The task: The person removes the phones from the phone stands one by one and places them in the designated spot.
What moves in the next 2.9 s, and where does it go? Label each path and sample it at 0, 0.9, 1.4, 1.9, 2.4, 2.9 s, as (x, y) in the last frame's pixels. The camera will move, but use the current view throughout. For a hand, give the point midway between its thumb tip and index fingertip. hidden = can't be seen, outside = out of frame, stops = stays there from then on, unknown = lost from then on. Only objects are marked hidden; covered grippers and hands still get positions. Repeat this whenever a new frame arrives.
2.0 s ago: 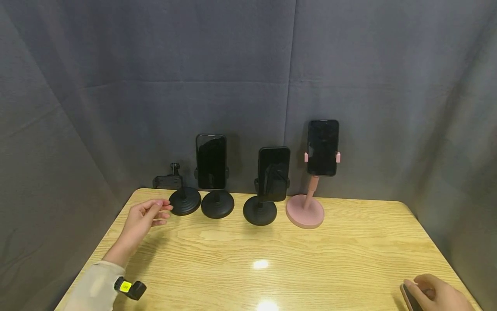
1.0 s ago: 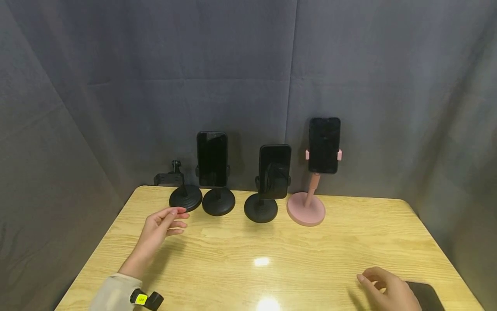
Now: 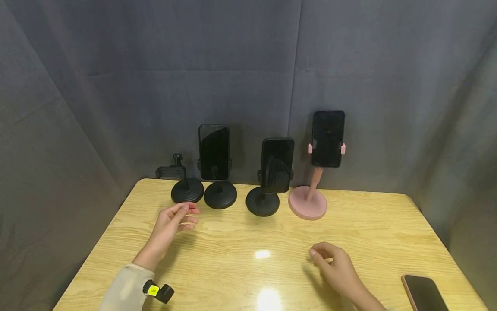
left hand: (198, 202) (197, 188) (200, 181) (202, 174) (203, 168) (202, 159)
right hand: (307, 244) (266, 221) (247, 203) (239, 193) (232, 178) (231, 164)

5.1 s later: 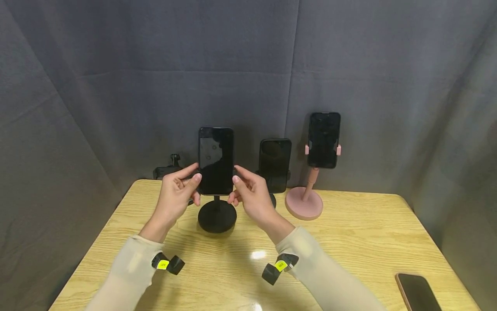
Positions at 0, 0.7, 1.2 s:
black smartphone: (216, 161) (233, 166) (248, 168)
black phone stand with round base: (217, 204) (231, 212) (241, 215)
left hand: (204, 169) (218, 175) (232, 176)
right hand: (236, 170) (253, 177) (266, 181)

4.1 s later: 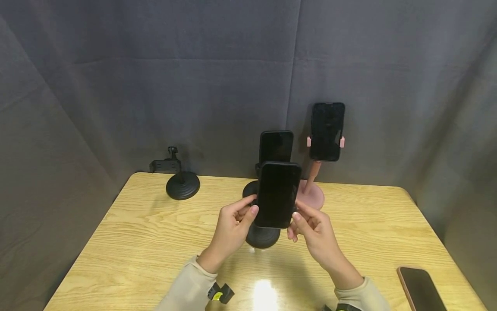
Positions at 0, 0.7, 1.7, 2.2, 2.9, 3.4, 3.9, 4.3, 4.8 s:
right hand: (287, 203) (292, 192) (275, 176) stops

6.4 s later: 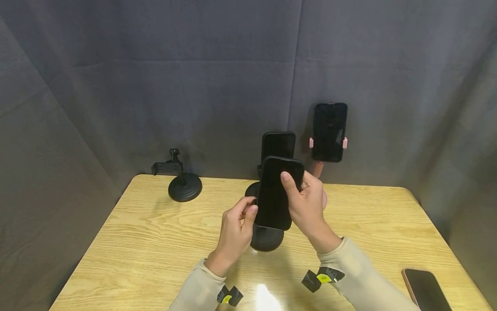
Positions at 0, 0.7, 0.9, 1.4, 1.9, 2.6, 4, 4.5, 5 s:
black smartphone: (279, 193) (281, 187) (283, 185) (286, 182) (286, 180) (290, 174) (307, 193) (314, 203) (322, 212)
black phone stand with round base: (267, 232) (267, 227) (267, 227) (267, 226) (267, 225) (267, 224) stops
right hand: (279, 174) (281, 167) (283, 164) (287, 159) (289, 159) (297, 152) (310, 170) (318, 179) (325, 188)

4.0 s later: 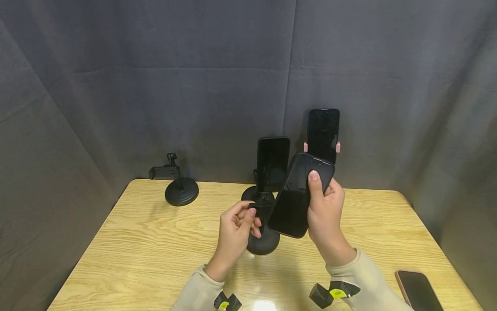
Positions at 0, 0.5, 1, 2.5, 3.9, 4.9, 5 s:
black smartphone: (301, 195) (308, 204) (316, 214) (311, 228) (331, 242) (341, 250) (342, 251)
black phone stand with round base: (263, 225) (264, 224) (264, 224) (251, 222) (232, 204) (222, 189) (222, 187)
left hand: (259, 206) (259, 204) (260, 203) (241, 194) (217, 173) (209, 157) (209, 157)
right hand: (304, 173) (312, 181) (318, 190) (311, 204) (326, 217) (334, 225) (336, 225)

